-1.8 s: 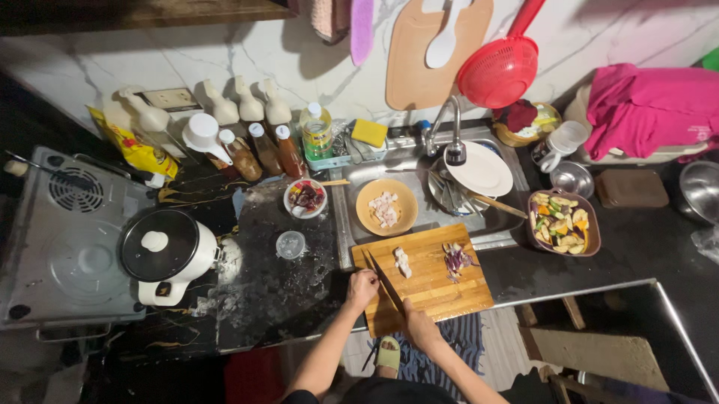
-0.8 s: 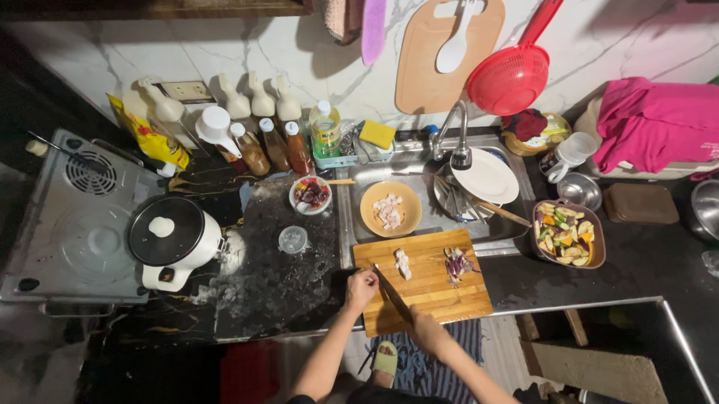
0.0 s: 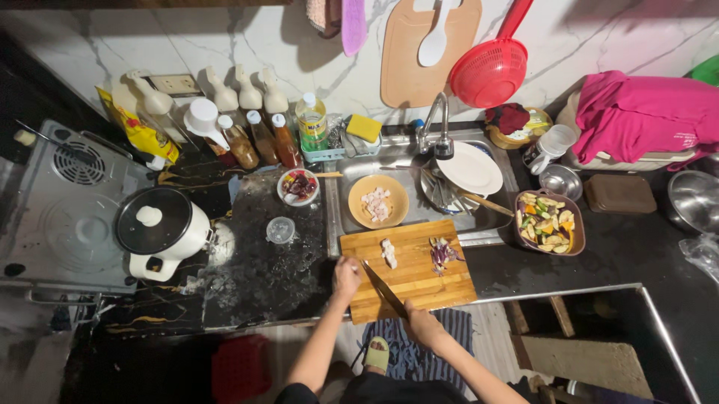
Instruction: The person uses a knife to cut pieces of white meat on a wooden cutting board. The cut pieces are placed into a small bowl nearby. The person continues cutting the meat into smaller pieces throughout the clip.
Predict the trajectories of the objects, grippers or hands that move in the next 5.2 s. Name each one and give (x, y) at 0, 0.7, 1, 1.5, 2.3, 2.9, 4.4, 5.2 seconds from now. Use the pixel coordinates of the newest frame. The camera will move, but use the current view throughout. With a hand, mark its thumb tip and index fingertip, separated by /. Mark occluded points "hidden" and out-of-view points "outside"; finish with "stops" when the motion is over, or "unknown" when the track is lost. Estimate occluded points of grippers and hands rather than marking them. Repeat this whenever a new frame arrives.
large kitchen knife: (388, 294) (424, 288) (428, 290) (429, 292) (404, 279) (396, 271) (388, 265) (388, 274)
small piece of white meat: (356, 266) (374, 244) (379, 218) hidden hidden hidden hidden hidden
long strip of white meat: (389, 254) (389, 254) (389, 254) (391, 253) (383, 259) (380, 262) (375, 262) (375, 271)
left hand: (359, 265)/(359, 260) (378, 244)/(377, 239) (395, 239)/(380, 227) (392, 250)/(395, 251) (386, 260)/(386, 258) (384, 260)/(380, 259) (377, 252)/(375, 250) (374, 258)/(371, 257)
right hand: (403, 319)/(407, 309) (431, 310)/(430, 307) (435, 314)/(434, 308) (436, 317)/(436, 317) (421, 305)/(424, 298) (418, 299)/(417, 292) (399, 288)/(406, 282) (418, 306)/(413, 292)

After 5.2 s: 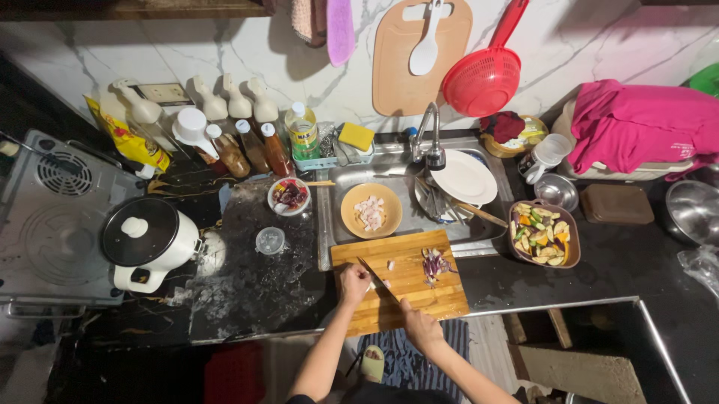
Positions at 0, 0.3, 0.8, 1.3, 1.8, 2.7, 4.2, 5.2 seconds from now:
large kitchen knife: (383, 285) (383, 280) (384, 285) (388, 278) (406, 277) (420, 278) (370, 274) (370, 289)
long strip of white meat: (370, 283) (374, 280) (379, 289) (367, 276) (367, 266) (376, 251) (362, 279) (358, 278)
left hand: (369, 269)/(365, 268) (378, 281)/(375, 274) (378, 286)/(377, 286) (366, 276)/(363, 274) (364, 269)/(360, 264) (375, 265)/(378, 255) (362, 279)/(363, 276) (359, 278)/(360, 271)
right hand: (413, 319)/(408, 304) (405, 312)/(407, 301) (409, 320)/(408, 309) (405, 309)/(408, 302) (416, 302)/(423, 298) (427, 308)/(434, 305) (373, 307)/(380, 301) (374, 321)/(383, 311)

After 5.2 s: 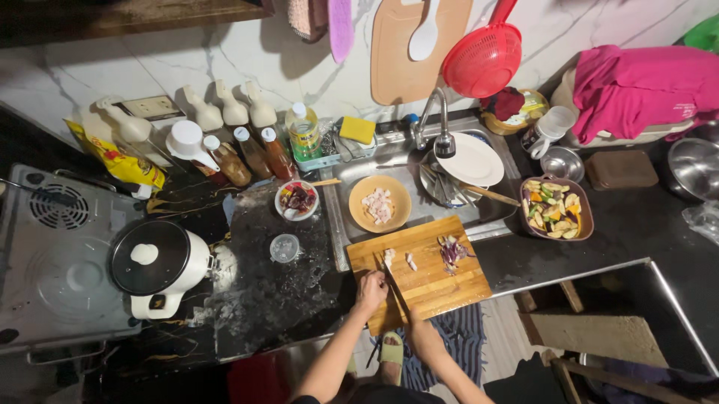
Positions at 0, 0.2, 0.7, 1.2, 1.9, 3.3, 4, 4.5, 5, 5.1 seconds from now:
large kitchen knife: (397, 292) (390, 280) (396, 290) (389, 278) (404, 295) (399, 300) (402, 302) (394, 299) (390, 288) (394, 300)
long strip of white meat: (383, 282) (382, 286) (379, 270) (376, 269) (378, 284) (381, 286) (383, 287) (382, 287) stops
right hand: (405, 323)/(412, 311) (400, 312)/(407, 296) (407, 322)/(412, 314) (404, 309)/(407, 299) (414, 326)/(421, 318) (413, 333)/(420, 324) (413, 334)/(421, 329) (408, 337)/(413, 330) (398, 325)/(405, 319) (402, 333)/(408, 324)

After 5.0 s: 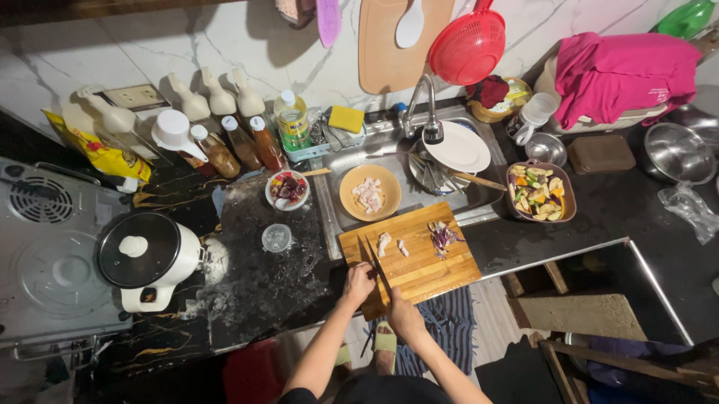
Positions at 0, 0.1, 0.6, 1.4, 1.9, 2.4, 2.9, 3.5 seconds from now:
long strip of white meat: (373, 274) (372, 274) (374, 272) (369, 270) (369, 267) (366, 259) (370, 265) (364, 267)
left hand: (373, 273)/(374, 269) (374, 273)/(375, 270) (374, 271)/(375, 266) (373, 270)/(373, 264) (374, 269)/(367, 257) (370, 261)/(366, 253) (372, 263)/(372, 258) (362, 269)/(361, 267)
right hand: (389, 304)/(396, 298) (392, 312)/(399, 303) (394, 306)/(399, 300) (385, 292)/(391, 283) (392, 304)/(396, 296) (387, 294)/(396, 286) (392, 289)/(394, 281) (400, 293)/(406, 286)

